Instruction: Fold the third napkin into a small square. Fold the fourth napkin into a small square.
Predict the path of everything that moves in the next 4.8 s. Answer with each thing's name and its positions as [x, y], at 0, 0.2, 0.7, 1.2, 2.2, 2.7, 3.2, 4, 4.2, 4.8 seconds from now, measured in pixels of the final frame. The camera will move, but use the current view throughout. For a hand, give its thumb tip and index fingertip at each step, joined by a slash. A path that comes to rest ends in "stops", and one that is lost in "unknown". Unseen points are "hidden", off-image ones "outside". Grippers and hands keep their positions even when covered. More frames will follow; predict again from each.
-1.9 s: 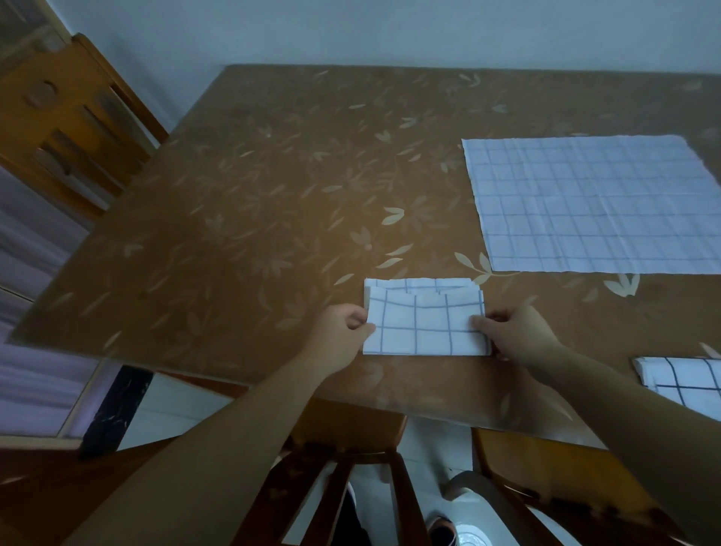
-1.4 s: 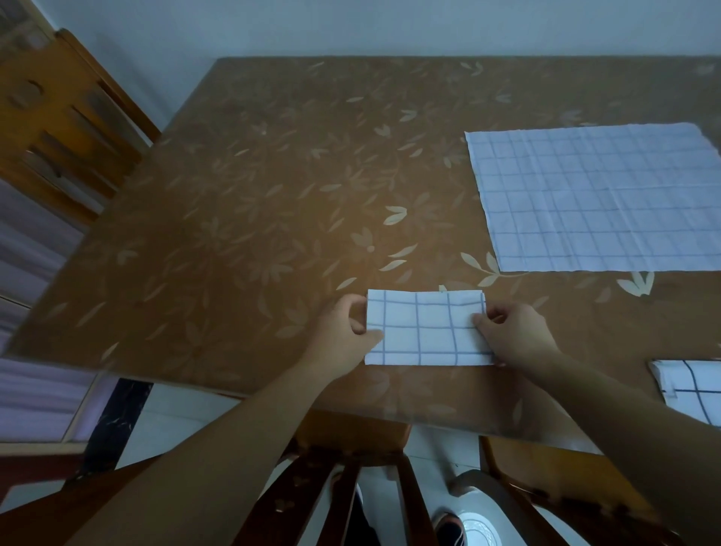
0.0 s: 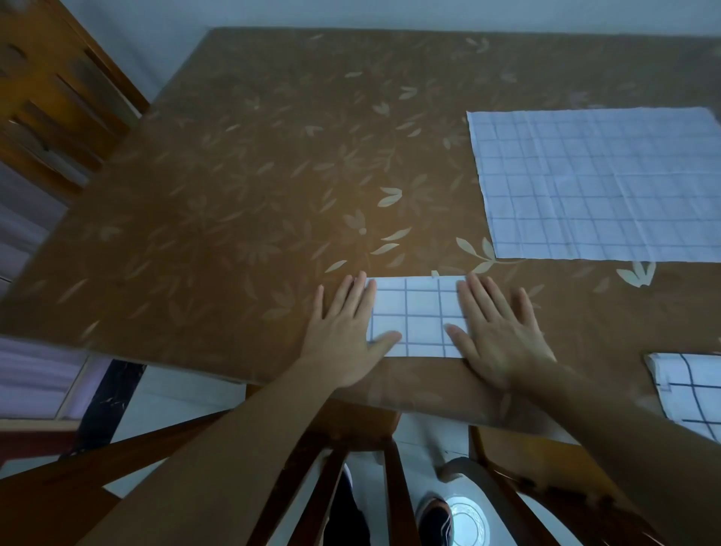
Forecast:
white napkin with faint blue-grey grid: [421, 317] [421, 317] [419, 314] [412, 280] [295, 337] [304, 316] [294, 319] [298, 312] stops
left hand: [398, 328]/[372, 275] [396, 329]/[370, 275] [400, 322]/[387, 288] [364, 235]/[361, 241] [245, 342]/[246, 321] [241, 334]/[244, 313] [234, 305]/[239, 295] [451, 228]/[452, 178] [552, 249]/[544, 195] [551, 239]/[549, 198]
right hand: [451, 320]/[464, 279] [447, 325]/[454, 287] [438, 347]/[449, 355] [465, 264]/[463, 248] [344, 370]/[351, 354] [354, 344]/[364, 332] [354, 334]/[361, 339] [608, 266]/[641, 216] outside [666, 245]/[690, 235]

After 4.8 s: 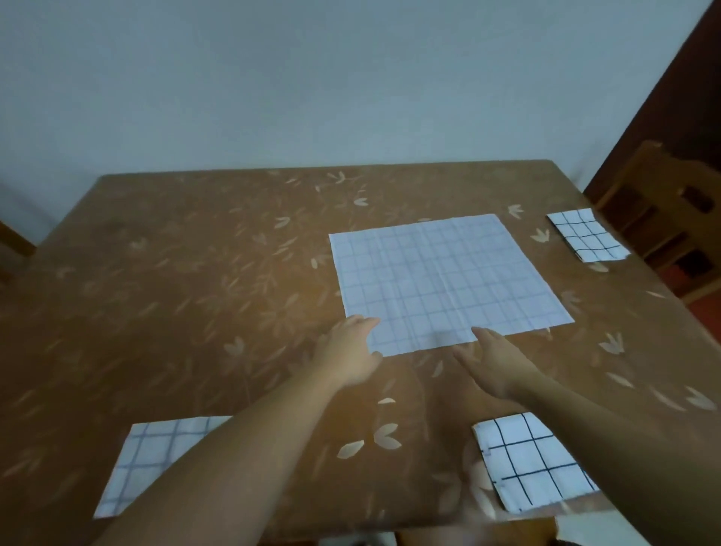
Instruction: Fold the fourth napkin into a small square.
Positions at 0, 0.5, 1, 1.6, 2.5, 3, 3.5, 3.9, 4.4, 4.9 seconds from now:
white napkin with black grid: [442, 281] [442, 281] [441, 281] [439, 300] [407, 340] [422, 394] [426, 396] [431, 368] [424, 359] [423, 355]
left hand: [379, 349]/[376, 314] [377, 351]/[372, 324] [374, 356]/[362, 329] [367, 365]/[367, 314] [354, 410]/[339, 426] [336, 499]/[333, 499] [337, 414]/[330, 401] [356, 347]/[330, 312] [345, 358]/[326, 336] [391, 389]/[388, 354]
right hand: [451, 343]/[474, 326] [384, 353]/[396, 323] [378, 358]/[392, 330] [431, 349]/[419, 337] [452, 426]/[455, 431] [512, 475]/[508, 484] [516, 437]/[512, 447] [509, 392]/[511, 394] [510, 378]/[510, 377] [516, 381]/[508, 371]

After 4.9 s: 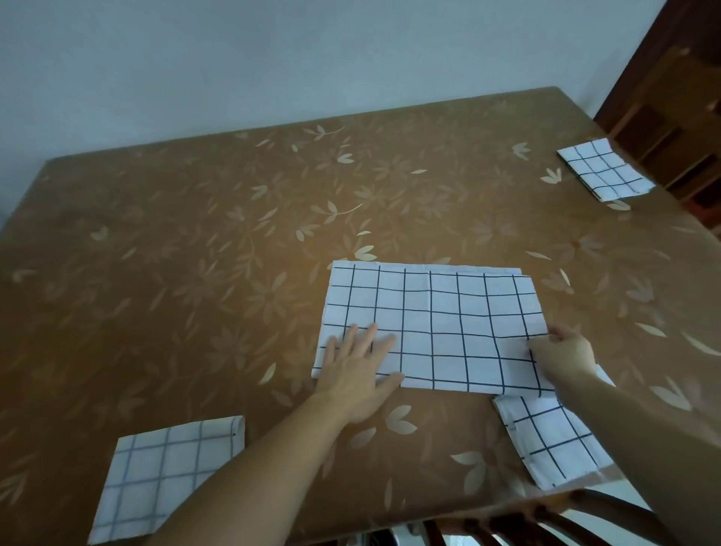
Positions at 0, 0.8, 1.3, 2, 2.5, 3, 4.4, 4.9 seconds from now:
white napkin with black grid: [431, 326] [430, 324] [430, 324] [433, 323] [420, 339] [427, 357] [428, 350] [420, 340]
left hand: [400, 369]/[393, 330] [402, 365]/[389, 323] [405, 365]/[390, 324] [422, 365]/[410, 378] [434, 361]/[404, 369] [395, 391]/[370, 389] [277, 318]/[246, 304] [352, 331]/[332, 320]
right hand: [538, 345]/[528, 335] [417, 378]/[422, 334] [454, 388]/[448, 389] [471, 364]/[464, 371] [561, 367]/[541, 368] [512, 412]/[500, 415] [479, 341]/[484, 357] [511, 305]/[503, 306]

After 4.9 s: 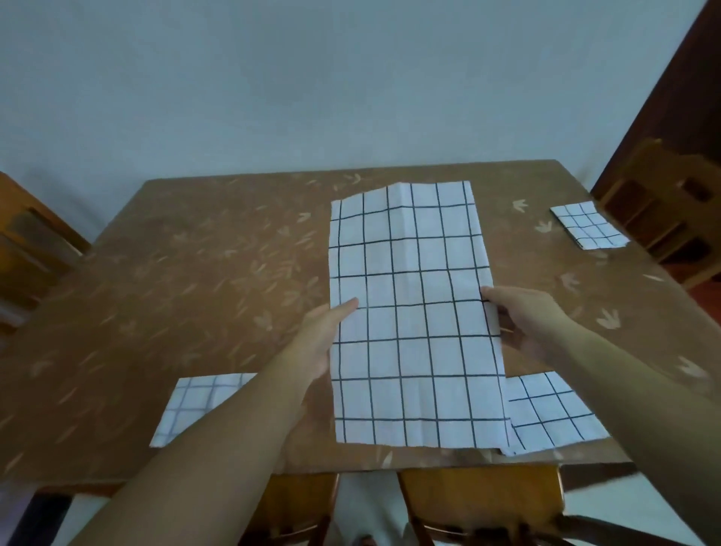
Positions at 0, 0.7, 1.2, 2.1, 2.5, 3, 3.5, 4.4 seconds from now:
white napkin with black grid: [415, 315] [378, 376] [378, 360] [387, 329] [386, 335] [384, 377] [384, 384] [389, 378]
left hand: [367, 289]/[352, 300] [332, 355]/[326, 350] [334, 318]/[330, 308] [352, 264]/[351, 251] [342, 277]/[345, 276] [321, 354]/[330, 352] [328, 399]/[333, 397] [386, 388]/[384, 362]
right hand: [478, 291]/[475, 295] [426, 357]/[431, 358] [426, 300]/[430, 305] [435, 273]/[438, 267] [445, 285]/[450, 286] [460, 371]/[457, 366] [449, 416]/[448, 421] [415, 406]/[424, 371]

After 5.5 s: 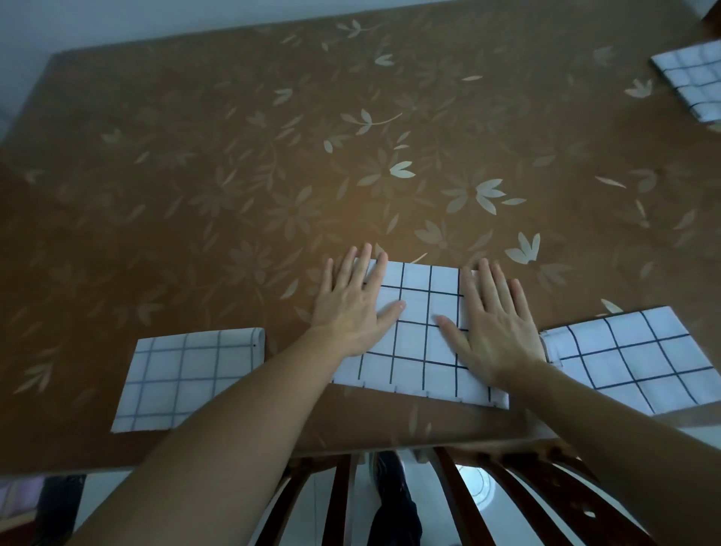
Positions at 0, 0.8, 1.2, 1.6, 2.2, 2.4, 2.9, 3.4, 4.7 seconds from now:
white napkin with black grid: [421, 329] [421, 329] [418, 331] [414, 335] [415, 338] [420, 339] [440, 295] [439, 320] [432, 337]
left hand: [402, 297]/[381, 249] [430, 360]/[434, 330] [432, 373]/[435, 349] [415, 371]/[424, 351] [398, 373]/[408, 355] [391, 361]/[403, 341] [385, 269]/[389, 280] [386, 310]/[394, 302] [373, 304]/[373, 291]
right hand: [440, 312]/[471, 265] [451, 361]/[480, 307] [490, 311]/[493, 267] [475, 300]/[480, 267] [424, 298]/[420, 284] [428, 296]/[421, 290] [476, 283]/[470, 281] [507, 315]/[492, 321] [488, 324]/[495, 311]

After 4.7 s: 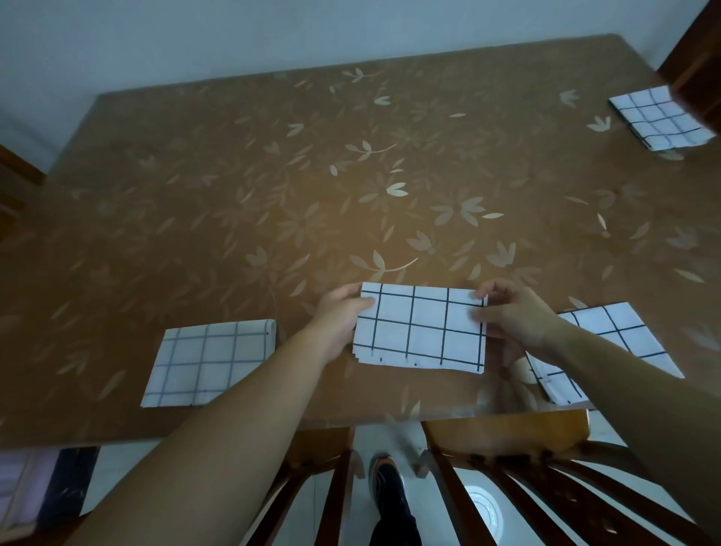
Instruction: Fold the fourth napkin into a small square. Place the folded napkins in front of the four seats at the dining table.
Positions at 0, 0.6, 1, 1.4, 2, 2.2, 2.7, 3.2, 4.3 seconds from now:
white napkin with black grid: [421, 326] [406, 309] [404, 312] [362, 323] outside outside outside outside [59, 212]
left hand: [371, 298]/[371, 289] [373, 309]/[375, 305] [358, 320]/[362, 324] [283, 355]/[290, 383] outside outside outside outside [16, 226]/[24, 227]
right hand: [468, 314]/[474, 302] [450, 321]/[448, 325] [460, 326]/[459, 323] [450, 347]/[448, 350] outside outside outside outside [93, 214]/[99, 215]

